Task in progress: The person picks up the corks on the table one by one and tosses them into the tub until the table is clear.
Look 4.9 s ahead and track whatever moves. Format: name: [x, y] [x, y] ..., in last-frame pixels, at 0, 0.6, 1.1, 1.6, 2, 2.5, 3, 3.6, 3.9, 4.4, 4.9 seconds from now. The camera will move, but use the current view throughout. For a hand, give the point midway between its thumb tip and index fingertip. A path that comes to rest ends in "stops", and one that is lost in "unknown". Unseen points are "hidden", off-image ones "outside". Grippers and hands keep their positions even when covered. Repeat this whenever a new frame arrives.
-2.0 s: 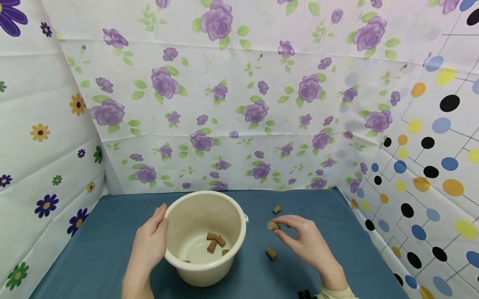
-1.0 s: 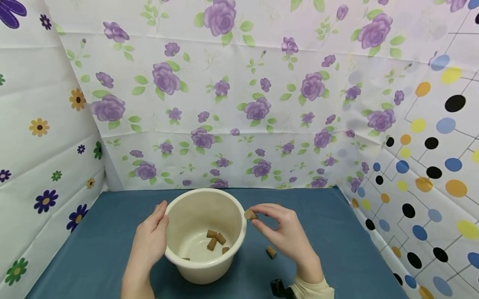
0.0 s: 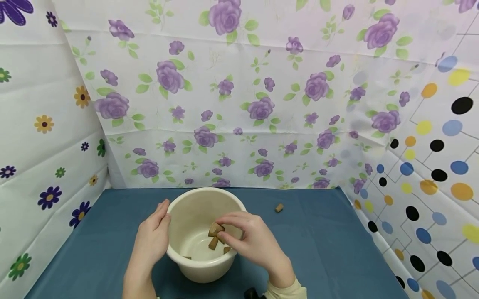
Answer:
brown cork: [216, 228] [210, 256] stops
right hand: [214, 227] [211, 229] [214, 227] [215, 227] [215, 228] [218, 227] [229, 225] [245, 222] [256, 220] [271, 226] [273, 232]

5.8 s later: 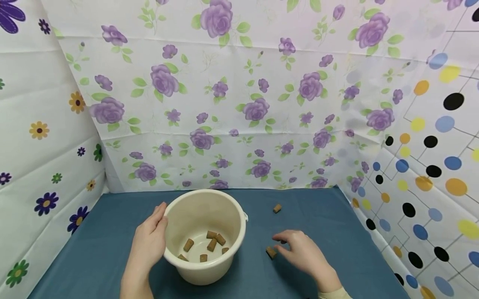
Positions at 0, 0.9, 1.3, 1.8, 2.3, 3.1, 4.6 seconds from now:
right hand: [269, 241] [264, 252] [263, 251] [267, 253] [267, 254] [266, 253] [266, 251]

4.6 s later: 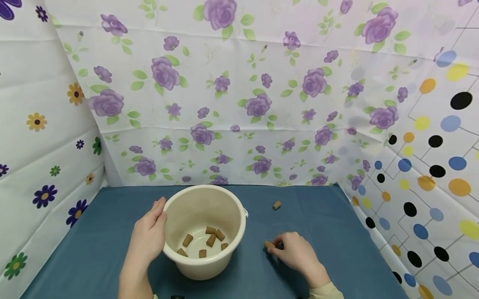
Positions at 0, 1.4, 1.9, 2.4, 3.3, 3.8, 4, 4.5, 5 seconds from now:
brown cork: [269, 245] [276, 234] [274, 225] [270, 219] [226, 219] [216, 228] [215, 227] hidden hidden
right hand: [265, 247] [270, 237] [270, 228] [266, 220] [225, 219] [214, 228] stops

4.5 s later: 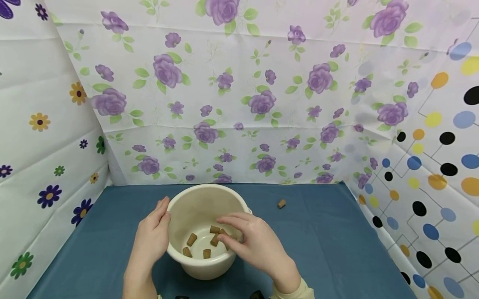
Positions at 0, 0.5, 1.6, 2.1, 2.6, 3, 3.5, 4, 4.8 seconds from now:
right hand: [214, 228] [217, 227] [218, 227] [229, 220] [240, 218] [249, 219] [259, 218] [267, 216] [276, 207]

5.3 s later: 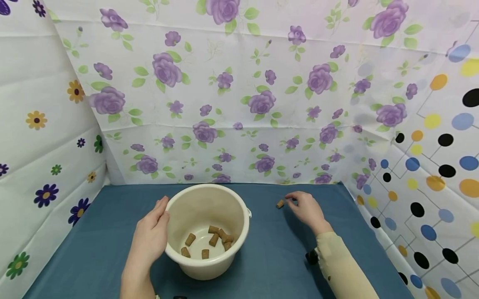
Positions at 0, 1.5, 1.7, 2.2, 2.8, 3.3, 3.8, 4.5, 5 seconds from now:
brown cork: [281, 203] [279, 203] [280, 203] [280, 203] [281, 202] [278, 199] [270, 194] [249, 203] [238, 214]
right hand: [282, 199] [276, 202] [276, 203] [277, 203] [277, 202] [273, 198] [266, 192] [244, 202] [234, 211]

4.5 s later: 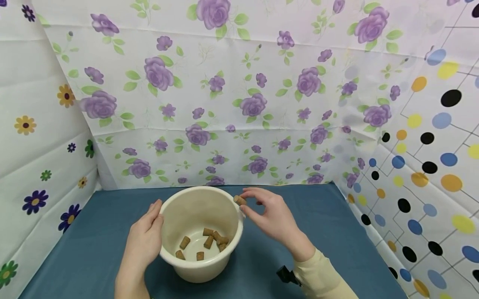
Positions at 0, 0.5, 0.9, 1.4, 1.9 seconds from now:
brown cork: [240, 201] [230, 211] [224, 218] [221, 222] [220, 225]
right hand: [237, 202] [227, 211] [222, 218] [219, 222] [218, 223]

